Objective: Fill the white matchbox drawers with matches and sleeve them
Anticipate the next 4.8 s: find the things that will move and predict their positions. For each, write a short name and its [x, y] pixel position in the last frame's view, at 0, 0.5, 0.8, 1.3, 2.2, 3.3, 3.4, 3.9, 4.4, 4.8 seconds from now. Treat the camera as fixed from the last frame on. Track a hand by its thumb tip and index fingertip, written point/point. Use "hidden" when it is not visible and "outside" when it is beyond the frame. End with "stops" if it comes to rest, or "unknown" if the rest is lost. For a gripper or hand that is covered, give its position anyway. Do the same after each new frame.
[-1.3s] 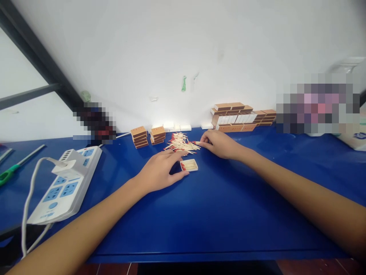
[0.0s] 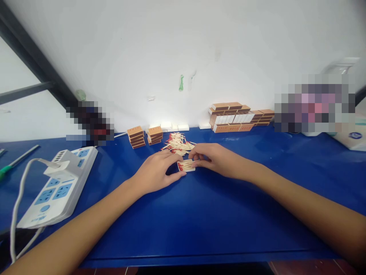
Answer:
right hand: [192, 163]/[192, 162] [196, 157]/[198, 160] [188, 165]/[188, 166] [188, 165]/[192, 167] [185, 167]/[185, 168] [188, 165]/[189, 167] [189, 165]/[189, 167] [190, 152]/[193, 153] [194, 147]/[195, 150] [190, 155]/[193, 159]

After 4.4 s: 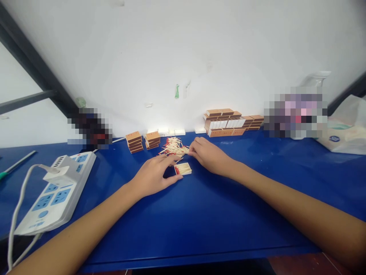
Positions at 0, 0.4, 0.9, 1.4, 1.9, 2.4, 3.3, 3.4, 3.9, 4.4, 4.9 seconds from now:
small bunch of matches: [183, 151] [180, 157] [180, 164] [180, 164] [180, 165] [180, 167] [181, 169] [181, 169] [182, 169] hidden hidden
right hand: [190, 152]/[192, 155] [186, 159]/[190, 163] [186, 166]/[188, 170] [187, 169]/[188, 169] [185, 166]/[189, 169] [185, 168]/[190, 170] [186, 172]/[191, 173] [185, 171]/[191, 173] [186, 168]/[189, 169] [184, 175]/[185, 175] [187, 171]/[188, 172]

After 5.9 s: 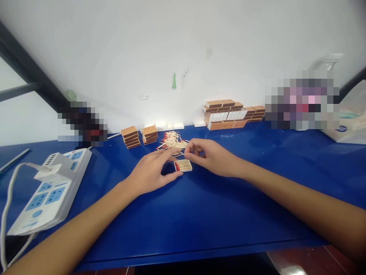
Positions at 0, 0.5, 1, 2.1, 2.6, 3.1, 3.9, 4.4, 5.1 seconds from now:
white matchbox drawer: [183, 166] [182, 165] [180, 158] [181, 159] [180, 156] [172, 147] [175, 151] hidden hidden
brown matchbox sleeve: [259, 108] [259, 108] [259, 108] [259, 108] [235, 117] [191, 135] [188, 145] [177, 154] [142, 129]
left hand: [181, 174]/[183, 150] [180, 172]/[182, 149] [179, 165]/[175, 143] [178, 167]/[179, 151] [176, 164]/[175, 148] [171, 155]/[167, 138] [175, 160]/[171, 142] [179, 166]/[174, 143] [143, 133]/[139, 122]
right hand: [185, 155]/[187, 156] [186, 149]/[187, 146] [184, 155]/[185, 156] [266, 103]/[265, 105] unknown

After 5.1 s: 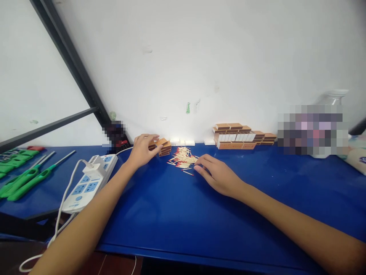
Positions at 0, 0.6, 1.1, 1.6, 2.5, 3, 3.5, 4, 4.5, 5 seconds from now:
white matchbox drawer: [190, 143] [190, 143] [189, 142] [190, 180] [190, 177] [190, 172] [191, 175] [191, 176] [190, 175] [194, 186]
few red-tipped matches: hidden hidden hidden hidden [193, 159] [197, 160] [196, 164] [194, 177] [192, 179] [197, 191]
left hand: [161, 145]/[159, 136] [194, 178]/[185, 180] [180, 163]/[177, 167] [192, 190]/[187, 181] [191, 185]/[186, 178] [190, 181]/[187, 174] [190, 182]/[188, 174] [190, 183]/[188, 176] [190, 183]/[187, 177] [192, 193]/[189, 188]
right hand: [197, 166]/[196, 170] [195, 149]/[195, 150] [193, 143]/[193, 144] [197, 183]/[201, 186] [197, 161]/[201, 163] [200, 163]/[204, 164] [198, 167]/[202, 167] [196, 178]/[198, 176] [195, 177]/[198, 181] [192, 174]/[194, 174]

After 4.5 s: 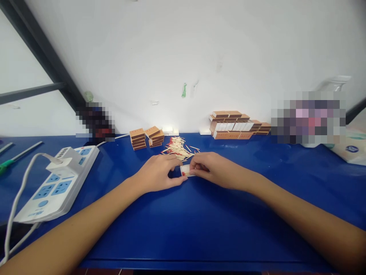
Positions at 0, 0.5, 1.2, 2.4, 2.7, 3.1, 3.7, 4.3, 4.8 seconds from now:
white matchbox drawer: [188, 170] [194, 184] [190, 169] [192, 169] [190, 166] [188, 165] [189, 169] [197, 184] [189, 169]
few red-tipped matches: [188, 173] [194, 187] [190, 171] hidden hidden hidden hidden hidden hidden
red-tipped match: hidden hidden hidden [195, 152] [198, 154] [190, 163] [189, 168] hidden hidden
left hand: [186, 178]/[182, 171] [189, 190]/[185, 183] [186, 176]/[182, 170] [188, 177]/[184, 168] [186, 174]/[183, 165] [187, 172]/[182, 165] [186, 175]/[181, 169] [193, 190]/[190, 183] [188, 175]/[179, 173]
right hand: [192, 171]/[195, 175] [188, 167]/[190, 167] [203, 156]/[193, 157] [201, 153]/[204, 156] [204, 153]/[205, 156] [196, 163]/[197, 166] [194, 164]/[194, 167] [196, 156]/[191, 153] [198, 155]/[199, 159]

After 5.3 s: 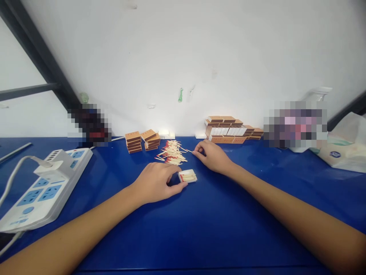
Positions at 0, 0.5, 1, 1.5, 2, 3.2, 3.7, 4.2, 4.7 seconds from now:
white matchbox drawer: [188, 176] [184, 170] [194, 184] [183, 166] [181, 164] [182, 171] [185, 172] [191, 183] [190, 179]
red-tipped match: [188, 150] [183, 163] hidden hidden hidden hidden hidden hidden hidden
red-tipped match: hidden hidden [182, 150] [187, 152] [190, 151] [181, 169] [183, 170] hidden hidden
left hand: [185, 182]/[180, 176] [183, 176]/[178, 170] [190, 193]/[188, 183] [181, 174]/[177, 168] [180, 171]/[175, 166] [181, 178]/[179, 170] [183, 179]/[180, 173] [186, 188]/[183, 180] [186, 186]/[182, 178]
right hand: [194, 151]/[196, 152] [188, 162]/[190, 166] [185, 153]/[186, 153] [192, 152]/[192, 155] [196, 153]/[197, 157] [186, 170]/[189, 174] [185, 168]/[189, 172] [188, 163]/[189, 165] [188, 160]/[192, 162]

